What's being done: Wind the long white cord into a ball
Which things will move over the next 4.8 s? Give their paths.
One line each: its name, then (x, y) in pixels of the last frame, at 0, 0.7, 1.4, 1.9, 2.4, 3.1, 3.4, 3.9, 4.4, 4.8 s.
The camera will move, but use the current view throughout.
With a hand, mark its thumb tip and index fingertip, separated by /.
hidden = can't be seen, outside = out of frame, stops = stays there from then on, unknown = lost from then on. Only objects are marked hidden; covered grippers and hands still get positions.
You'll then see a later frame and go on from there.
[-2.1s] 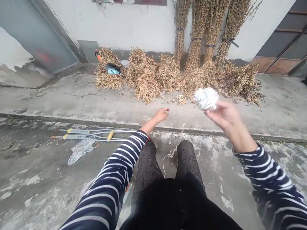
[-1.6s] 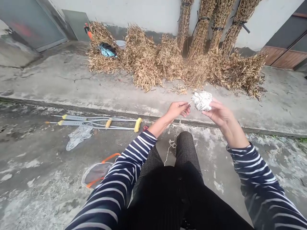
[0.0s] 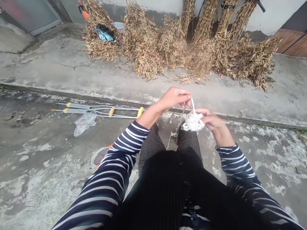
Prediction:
ball of white cord: (194, 122) (208, 97) (204, 101) (207, 100) (205, 100) (199, 93) (204, 90) (196, 95) (206, 89) (201, 92)
left hand: (192, 97)/(190, 102) (180, 127)/(179, 128) (191, 107)/(191, 111) (188, 114)/(188, 116) (186, 116)/(184, 119) (190, 100)/(190, 99) (191, 106)/(191, 109) (186, 109)/(186, 112) (187, 120)/(185, 123) (186, 120)/(184, 124)
right hand: (198, 122)/(191, 114) (207, 100)/(209, 92) (205, 103)/(201, 94) (209, 103)/(205, 91) (208, 102)/(204, 92) (203, 96)/(199, 86) (208, 93)/(206, 86) (200, 97)/(200, 89) (211, 92)/(210, 85) (204, 93)/(207, 84)

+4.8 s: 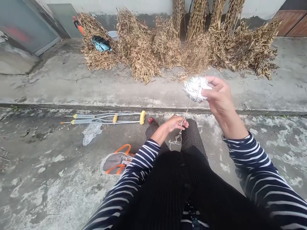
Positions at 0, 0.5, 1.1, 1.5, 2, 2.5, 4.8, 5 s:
ball of white cord: (197, 89) (189, 113) (188, 120) (194, 107) (200, 88) (211, 54) hidden outside
left hand: (186, 120)/(184, 123) (187, 119)/(185, 126) (180, 111)/(183, 113) (182, 127)/(179, 132) (180, 118)/(179, 122) (174, 125)/(174, 132) (187, 97)/(186, 99) (179, 122)/(179, 123)
right hand: (198, 91)/(201, 80) (190, 116)/(188, 111) (184, 126)/(185, 117) (196, 111)/(192, 107) (202, 91)/(197, 89) (213, 59)/(208, 54) unknown

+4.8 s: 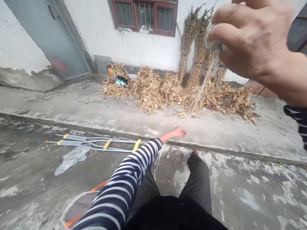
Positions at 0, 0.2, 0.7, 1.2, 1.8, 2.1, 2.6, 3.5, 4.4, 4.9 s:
ball of white cord: (214, 38) (201, 66) (201, 79) (202, 90) (198, 99) (194, 102) (190, 104) (186, 130) (179, 149) (183, 144)
left hand: (185, 134)/(184, 136) (176, 158)/(175, 159) (188, 140)/(190, 143) (168, 138)/(169, 135) (188, 122)/(188, 126) (184, 123)/(184, 122) (194, 122)/(192, 123) (165, 110)/(170, 106) (175, 132)/(177, 131) (177, 140)/(177, 142)
right hand: (221, 26)/(206, 47) (201, 61)/(197, 68) unknown

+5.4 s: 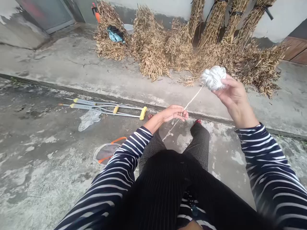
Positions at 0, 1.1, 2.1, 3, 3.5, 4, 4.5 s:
ball of white cord: (214, 78) (200, 77) (201, 71) (190, 106) (198, 102) (249, 38) (223, 43)
left hand: (186, 111)/(183, 115) (194, 91)/(192, 93) (196, 88)/(195, 91) (180, 83)/(184, 84) (184, 102)/(183, 104) (185, 108)/(184, 112) (187, 105)/(189, 99)
right hand: (218, 81)/(216, 70) (204, 80)/(201, 68) (200, 76)/(205, 63) (190, 111)/(189, 102) (201, 108)/(199, 94) (249, 46)/(255, 23) (224, 43)/(219, 29)

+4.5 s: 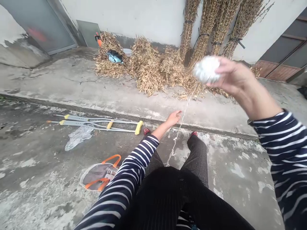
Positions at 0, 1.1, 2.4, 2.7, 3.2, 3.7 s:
ball of white cord: (207, 70) (189, 126) (198, 101) (196, 102) (198, 100) (201, 106)
left hand: (183, 118)/(184, 112) (178, 105)/(179, 109) (188, 117)/(187, 118) (184, 121)/(185, 124) (193, 106)/(191, 105) (185, 109)/(187, 108)
right hand: (208, 70)/(203, 60) (192, 127)/(186, 119) (195, 108)/(201, 97) (190, 106)/(197, 100) (200, 106)/(198, 95) (203, 111)/(200, 99)

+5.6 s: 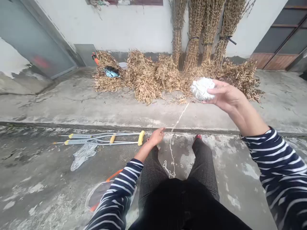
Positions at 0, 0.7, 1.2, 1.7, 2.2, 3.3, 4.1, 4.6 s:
ball of white cord: (203, 89) (197, 103) (183, 128) (183, 140) (187, 131) (195, 120) (185, 115) (182, 129)
left hand: (165, 135)/(167, 131) (184, 130)/(184, 135) (177, 125)/(177, 129) (179, 129)/(176, 133) (185, 135)/(185, 135) (169, 139)/(169, 140) (185, 127)/(186, 130) (175, 126)/(175, 131)
right hand: (202, 92)/(200, 79) (192, 108)/(197, 97) (185, 131)/(181, 123) (184, 147)/(178, 135) (191, 134)/(187, 124) (197, 126)/(196, 115) (185, 121)/(185, 108) (184, 133)/(181, 126)

